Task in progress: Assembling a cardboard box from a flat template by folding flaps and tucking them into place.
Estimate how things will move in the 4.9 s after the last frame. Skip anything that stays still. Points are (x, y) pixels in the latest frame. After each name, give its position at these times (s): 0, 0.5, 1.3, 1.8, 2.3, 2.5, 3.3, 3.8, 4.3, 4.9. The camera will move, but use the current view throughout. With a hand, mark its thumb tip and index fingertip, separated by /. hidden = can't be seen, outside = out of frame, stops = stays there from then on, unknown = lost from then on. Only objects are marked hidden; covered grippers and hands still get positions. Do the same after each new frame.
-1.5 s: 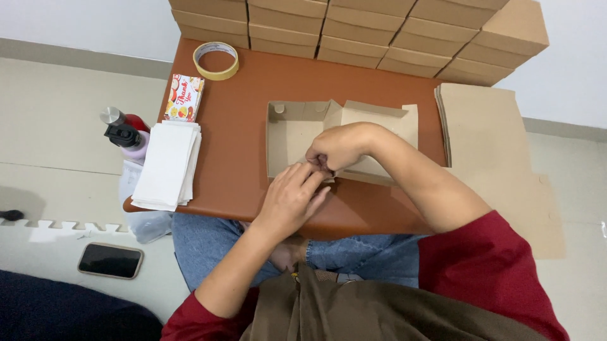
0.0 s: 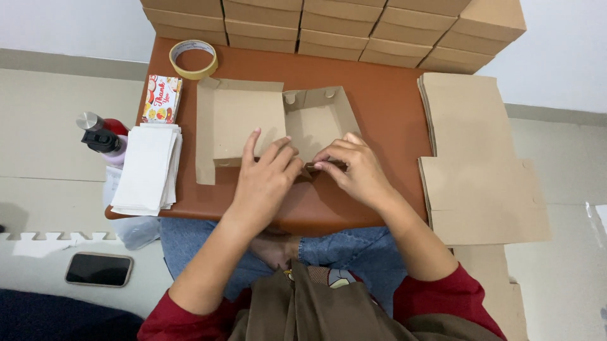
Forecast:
brown cardboard box with hinged lid: (283, 128) (289, 128) (292, 127) (292, 128) (292, 127) (293, 124) (295, 125) (303, 118) (299, 139) (296, 140)
left hand: (297, 170)/(297, 163) (280, 157)/(276, 156) (313, 163)/(307, 162) (313, 162)/(308, 160) (313, 159)/(308, 160) (313, 160)/(313, 158) (302, 165)/(307, 159) (277, 187)/(272, 150) (252, 190)/(256, 188) (256, 187)/(254, 185)
right hand: (315, 166)/(315, 163) (333, 166)/(332, 165) (318, 175)/(319, 182) (318, 173)/(318, 180) (317, 169)/(319, 178) (318, 165)/(322, 173) (320, 172)/(320, 162) (328, 160)/(323, 162) (330, 186)/(328, 159) (281, 186)/(277, 190)

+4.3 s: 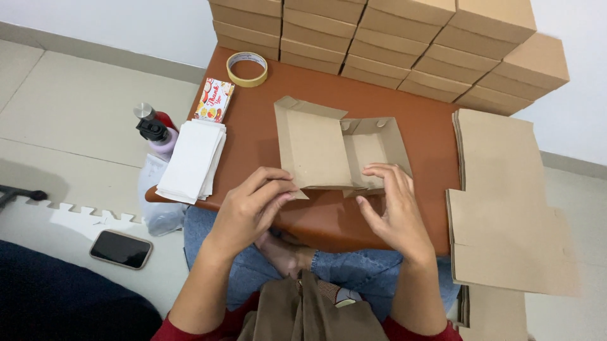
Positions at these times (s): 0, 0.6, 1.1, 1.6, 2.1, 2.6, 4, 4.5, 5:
brown cardboard box with hinged lid: (340, 152) (338, 151) (340, 155) (343, 154) (328, 150) (334, 152) (349, 164) (357, 159) (357, 157)
left hand: (291, 191)/(295, 190) (295, 189)/(294, 187) (296, 186)/(296, 184) (303, 188)/(296, 188) (316, 194)/(305, 198) (338, 224)/(333, 215) (359, 216)/(356, 211) (366, 213)/(366, 218) (366, 210)/(364, 218)
right hand: (361, 200)/(364, 174) (316, 192)/(314, 195) (309, 194)/(307, 202) (307, 192)/(304, 197) (314, 196)/(315, 206) (336, 212)/(338, 215) (371, 215)/(373, 209) (385, 206)/(377, 203) (381, 207)/(373, 206)

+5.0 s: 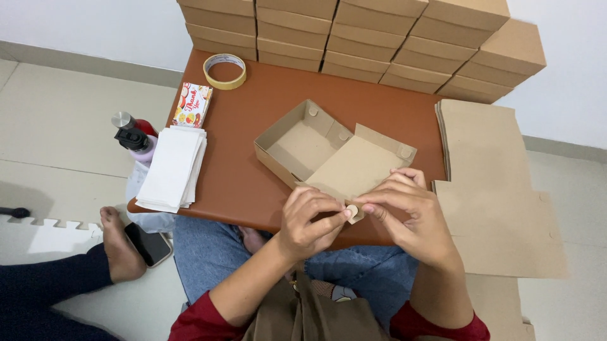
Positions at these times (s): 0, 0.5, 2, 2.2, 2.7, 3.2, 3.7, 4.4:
brown cardboard box with hinged lid: (334, 157) (333, 155) (323, 147) (338, 141) (337, 138) stops
left hand: (348, 209)/(346, 217) (348, 205)/(344, 216) (366, 191)/(360, 183) (318, 209)/(312, 181) (342, 206)/(344, 205) (306, 197)/(311, 186) (154, 213)/(148, 205) (156, 209)/(157, 206)
right hand: (361, 206)/(353, 205) (356, 207)/(351, 206) (379, 189)/(377, 185) (418, 151)/(413, 152) (383, 138)/(377, 105) (355, 205)/(350, 201) (181, 209)/(173, 207) (169, 181)/(165, 182)

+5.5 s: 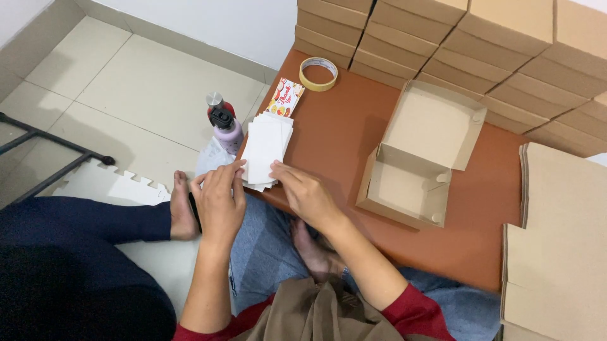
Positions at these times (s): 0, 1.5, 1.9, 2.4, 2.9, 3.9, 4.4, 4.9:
brown cardboard box with hinged lid: (420, 156) (420, 156) (420, 156) (420, 156) (417, 166) (417, 189) (416, 187) (412, 186)
white paper sheet: (265, 150) (405, 189) (413, 185) (408, 185) (408, 185) hidden hidden hidden
left hand: (240, 173)/(245, 164) (385, 174)/(388, 179) (403, 161)/(402, 167) (397, 135)/(388, 128) (382, 142)/(382, 136) (374, 211)/(388, 193) (377, 208)/(388, 192) (366, 203)/(381, 193)
right hand: (283, 178)/(270, 175) (413, 201)/(419, 202) (426, 187)/(426, 189) (465, 162)/(461, 167) (467, 173)/(461, 167) (451, 231)/(451, 210) (444, 230)/(449, 216) (431, 229)/(441, 215)

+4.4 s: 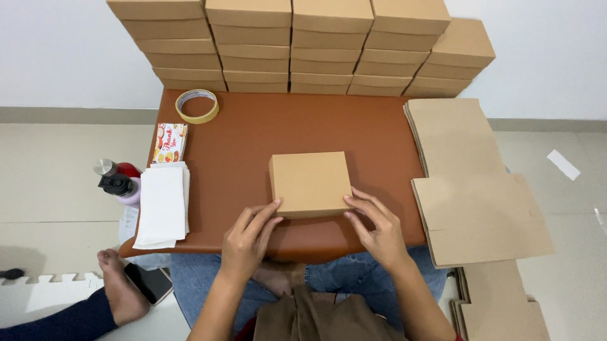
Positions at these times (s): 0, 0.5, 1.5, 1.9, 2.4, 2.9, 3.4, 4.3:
left hand: (279, 218)/(280, 201) (269, 218)/(274, 204) (269, 217)/(267, 206) (269, 218)/(253, 204) (272, 219)/(252, 195) (269, 219)/(265, 210) (271, 216)/(271, 211) (271, 216)/(271, 214)
right hand: (347, 214)/(344, 200) (339, 216)/(340, 201) (339, 215)/(340, 201) (287, 216)/(279, 201) (286, 217)/(275, 203) (275, 218)/(265, 205) (273, 215)/(268, 201) (270, 215)/(265, 206)

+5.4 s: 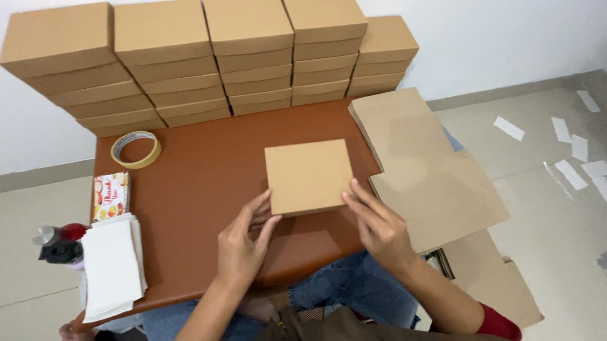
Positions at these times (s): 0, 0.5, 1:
brown cardboard box with hinged lid: (309, 176) (432, 34) (398, 16)
left hand: (279, 220)/(267, 194) (400, 66)/(400, 42) (358, 35)/(370, 28)
right hand: (359, 209)/(346, 194) (471, 62)/(467, 46) (442, 35)/(433, 17)

